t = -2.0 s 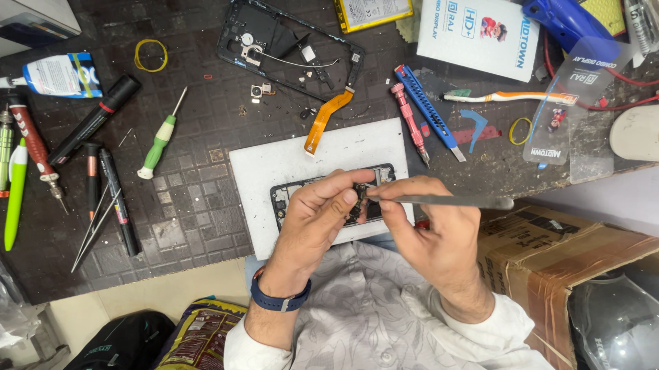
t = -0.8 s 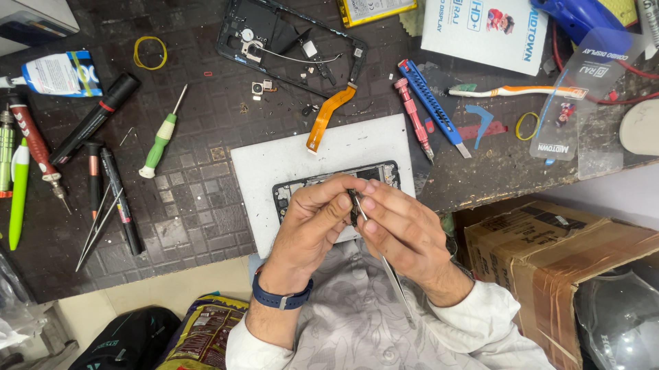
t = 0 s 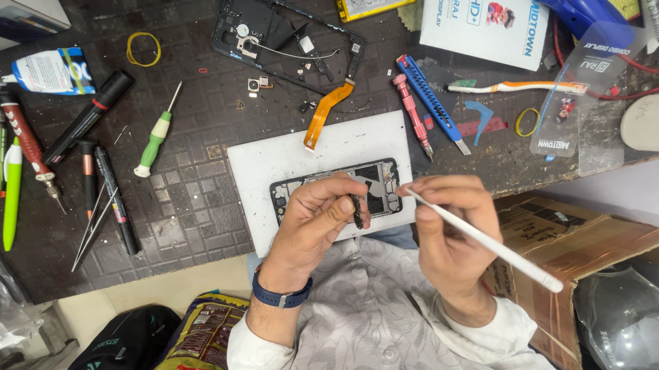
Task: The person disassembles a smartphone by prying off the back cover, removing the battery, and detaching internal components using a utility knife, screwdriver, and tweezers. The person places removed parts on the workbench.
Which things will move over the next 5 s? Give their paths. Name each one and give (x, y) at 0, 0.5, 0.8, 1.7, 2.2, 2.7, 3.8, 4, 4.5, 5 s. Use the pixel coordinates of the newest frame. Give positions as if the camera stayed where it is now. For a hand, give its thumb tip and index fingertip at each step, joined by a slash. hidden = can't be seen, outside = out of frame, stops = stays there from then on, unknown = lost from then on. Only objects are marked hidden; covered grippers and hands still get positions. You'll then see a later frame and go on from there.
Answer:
long silver tweezers: (484, 239) (494, 196) (478, 197) (469, 247) (461, 225) (461, 222) (464, 217) (463, 216) (455, 223) (417, 266)
small black circuit board: (356, 212) (357, 208) (360, 202) (366, 202) (369, 205) (368, 206) (370, 206) stops
left hand: (347, 204)/(363, 191) (350, 201)/(363, 188) (351, 196)/(365, 180) (358, 196)/(371, 180) (364, 199)/(374, 183) stops
right hand: (421, 205)/(431, 194) (442, 188)/(455, 178) (434, 192)/(447, 182) (415, 224)/(436, 217) (409, 213)/(428, 202) (407, 212)/(425, 200) (413, 211)/(428, 196) (411, 211)/(427, 196) (399, 210)/(410, 201) (378, 225)/(398, 229)

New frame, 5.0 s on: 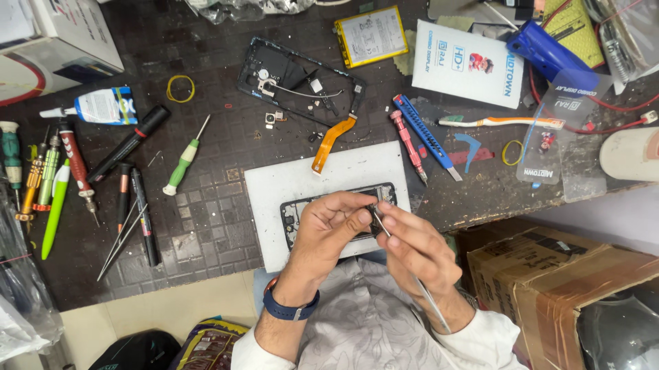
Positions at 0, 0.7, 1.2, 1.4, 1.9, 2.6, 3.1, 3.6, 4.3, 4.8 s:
long silver tweezers: (412, 272) (489, 221) (474, 220) (464, 223) (459, 229) (435, 255) (477, 283) (457, 234) (450, 227) (444, 237)
right hand: (377, 237)/(394, 238) (448, 215)/(457, 204) (436, 223)/(441, 210) (423, 224)/(430, 212) (413, 231)/(420, 218) (385, 235)/(398, 229) (414, 246)/(431, 241) (413, 228)/(425, 222) (407, 226)/(413, 219) (402, 229)/(408, 227)

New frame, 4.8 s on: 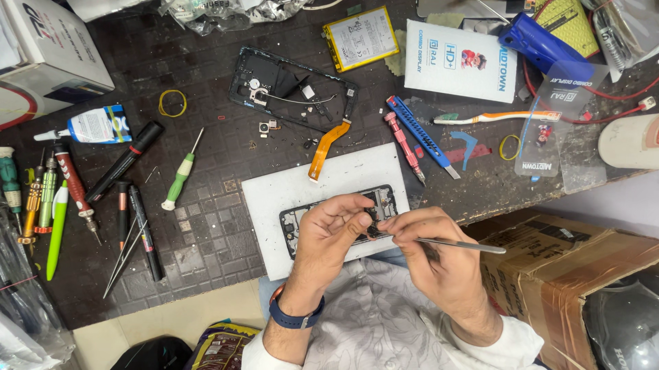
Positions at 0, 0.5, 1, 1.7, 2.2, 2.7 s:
long silver tweezers: (441, 242) (436, 260) (438, 274) (451, 229) (451, 221) (448, 219)
small black circuit board: (371, 222) (368, 224) (369, 221) (372, 229) (369, 214) (359, 209)
left hand: (367, 219)/(370, 203) (363, 219)/(368, 205) (363, 216)/(367, 203) (365, 223)/(372, 203) (356, 213)/(356, 206) (355, 212)/(364, 200)
right hand: (398, 235)/(404, 233) (393, 239)/(402, 242) (392, 242)/(403, 246) (415, 232)/(422, 225) (428, 226)/(432, 216) (416, 228)/(424, 217)

